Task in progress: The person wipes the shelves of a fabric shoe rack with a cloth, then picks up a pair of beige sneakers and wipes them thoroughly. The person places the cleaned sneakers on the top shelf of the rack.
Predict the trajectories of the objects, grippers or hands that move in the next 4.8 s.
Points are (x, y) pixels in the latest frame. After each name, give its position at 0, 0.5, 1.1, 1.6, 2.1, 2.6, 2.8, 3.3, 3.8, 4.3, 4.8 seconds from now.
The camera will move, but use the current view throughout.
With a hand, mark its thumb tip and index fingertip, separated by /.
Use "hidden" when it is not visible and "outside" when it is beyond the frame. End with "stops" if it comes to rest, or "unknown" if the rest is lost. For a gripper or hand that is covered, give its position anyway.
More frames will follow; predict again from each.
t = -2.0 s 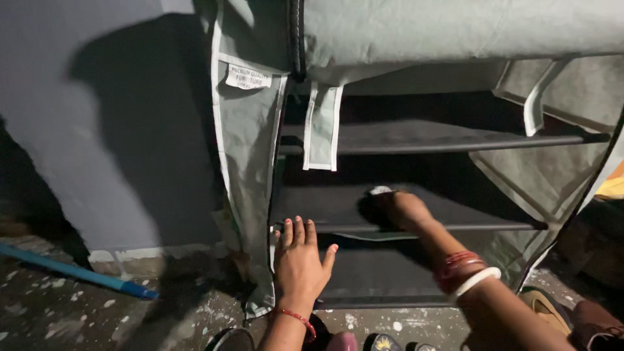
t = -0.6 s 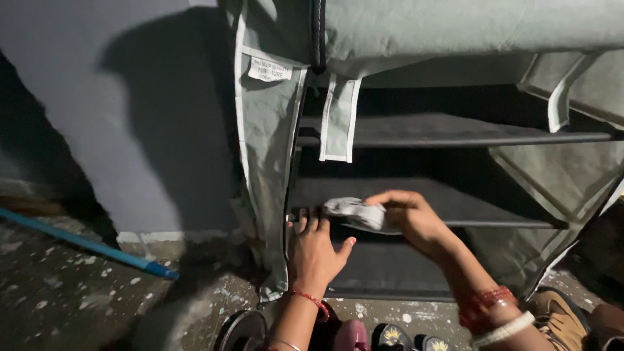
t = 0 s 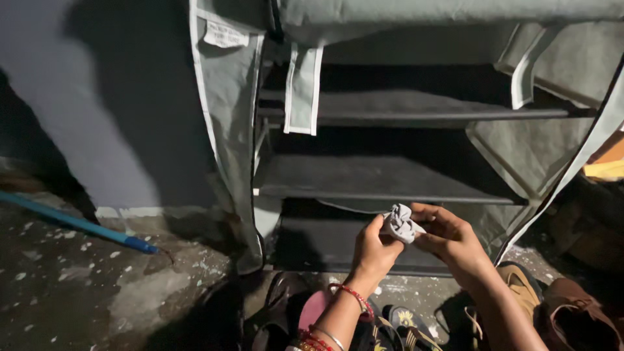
small light gray cloth: (401, 223) (402, 238) (400, 246) (433, 255) (413, 244) (395, 234) (386, 235) (365, 236) hidden hidden hidden
left hand: (405, 236)/(400, 220) (400, 248)/(397, 231) (376, 266)/(356, 242) (371, 277)/(348, 253) (374, 285)/(347, 253) (370, 283)/(347, 252) (358, 259)/(338, 236) (356, 261)/(335, 237) (357, 261)/(334, 237) (350, 270)/(336, 238) (353, 256)/(333, 238)
right hand: (419, 236)/(413, 210) (409, 239)/(402, 226) (412, 253)/(406, 243) (438, 256)/(440, 246) (441, 269)/(444, 257) (408, 245)/(404, 234) (454, 247)/(460, 237) (376, 256)/(370, 243) (441, 241)/(439, 230) (371, 231)/(368, 223) (382, 233)/(380, 225)

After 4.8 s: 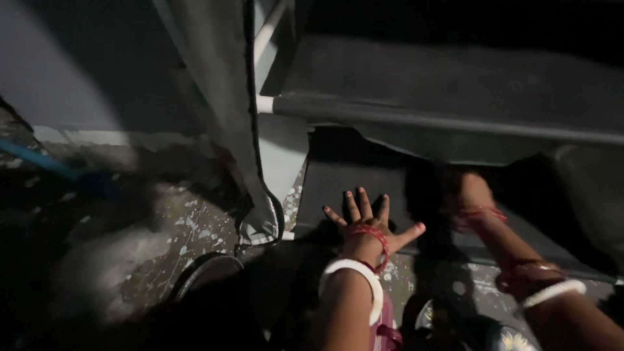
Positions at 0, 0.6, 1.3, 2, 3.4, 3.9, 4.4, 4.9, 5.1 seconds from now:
small light gray cloth: hidden hidden (342, 176) (399, 196) (423, 238) hidden hidden hidden hidden
left hand: (419, 229)/(383, 198) (362, 205)/(329, 187) (366, 203)/(328, 181) (362, 205)/(328, 182) (456, 242)/(409, 229) (453, 239)/(410, 228) (452, 239)/(406, 228) (429, 225)/(394, 231) (412, 224)/(379, 207)
right hand: (447, 193)/(443, 181) (379, 234)/(361, 222) (359, 201)/(348, 183) (429, 200)/(407, 191) (448, 249)/(439, 235) (593, 265)/(601, 262) (456, 258)/(461, 248) (436, 237)/(438, 232) (401, 237)/(408, 227)

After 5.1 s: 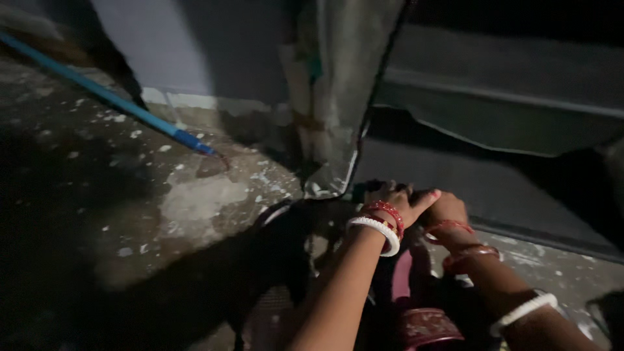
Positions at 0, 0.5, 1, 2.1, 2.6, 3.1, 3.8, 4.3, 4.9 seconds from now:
small light gray cloth: hidden hidden hidden (451, 213) (551, 223) (472, 207) (431, 190) (404, 179) (398, 164)
left hand: (436, 192)/(406, 182) (440, 189)/(405, 167) (483, 229)/(436, 200) (448, 244)/(433, 233) (448, 241)/(433, 231) (439, 237)/(432, 216) (416, 168)/(395, 151) (438, 199)/(406, 178) (430, 215)/(413, 186)
right hand: (422, 212)/(428, 205) (397, 212)/(397, 203) (460, 222)/(454, 210) (485, 227)/(474, 211) (554, 261)/(563, 242) (485, 242)/(484, 222) (379, 218)/(378, 201) (422, 221)/(417, 199) (555, 230)/(566, 226)

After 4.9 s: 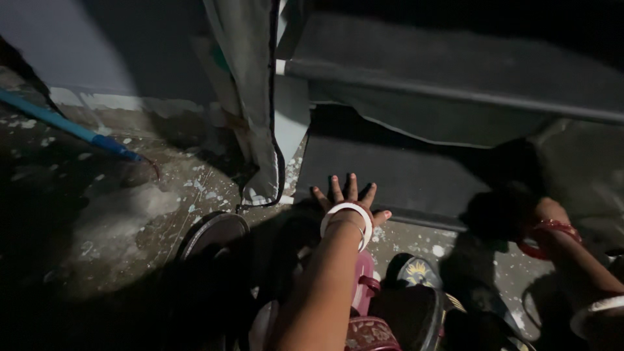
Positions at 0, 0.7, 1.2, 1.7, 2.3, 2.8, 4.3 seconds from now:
small light gray cloth: (359, 161) (351, 143) hidden hidden (323, 159) hidden hidden
right hand: (515, 220)/(525, 215) (355, 174)/(354, 160) (431, 172)/(437, 167) (393, 176)/(401, 168) (356, 175)/(346, 166) (439, 172)/(437, 165) (442, 186)/(446, 184)

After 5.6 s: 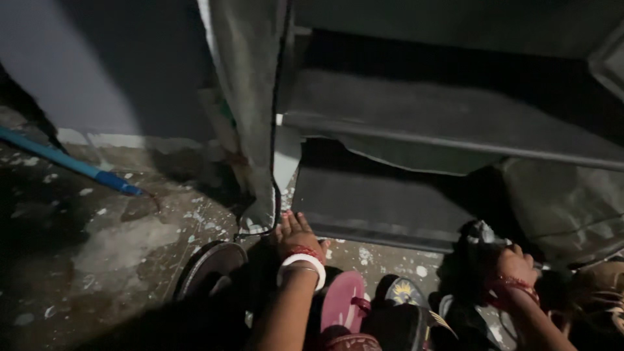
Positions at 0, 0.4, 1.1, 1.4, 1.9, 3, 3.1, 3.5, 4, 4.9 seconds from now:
small light gray cloth: (482, 234) (359, 205) (359, 184) hidden hidden (416, 224) (416, 224) hidden hidden (473, 327)
left hand: (326, 243)/(295, 212) (326, 217)/(310, 205) (314, 216)/(297, 206) (314, 211)/(294, 197) (331, 211)/(306, 191) (422, 252)/(390, 239) (421, 256)/(387, 241) (413, 250)/(378, 247) (413, 255)/(397, 250) (477, 335)/(473, 318)
right hand: (483, 266)/(493, 254) (353, 245)/(357, 235) (339, 207)/(340, 197) (303, 212)/(300, 211) (316, 229)/(315, 213) (433, 250)/(428, 238) (435, 260)/(430, 240) (499, 274)/(497, 265) (528, 286)/(521, 271) (503, 338)/(495, 308)

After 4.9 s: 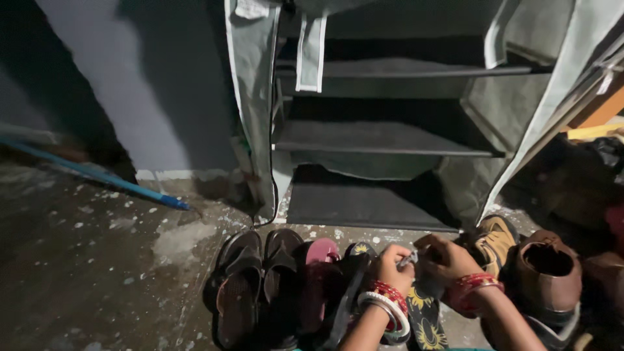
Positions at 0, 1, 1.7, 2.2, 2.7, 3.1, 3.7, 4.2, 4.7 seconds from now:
small light gray cloth: (408, 259) (438, 242) (472, 222) (514, 232) outside outside outside outside outside
left hand: (409, 263)/(407, 253) (433, 244)/(418, 232) (443, 214)/(469, 222) (495, 225)/(502, 231) (587, 300)/(579, 306) outside outside outside outside
right hand: (424, 262)/(421, 247) (440, 249)/(441, 231) (470, 230)/(474, 210) (512, 243)/(514, 222) outside outside outside outside outside

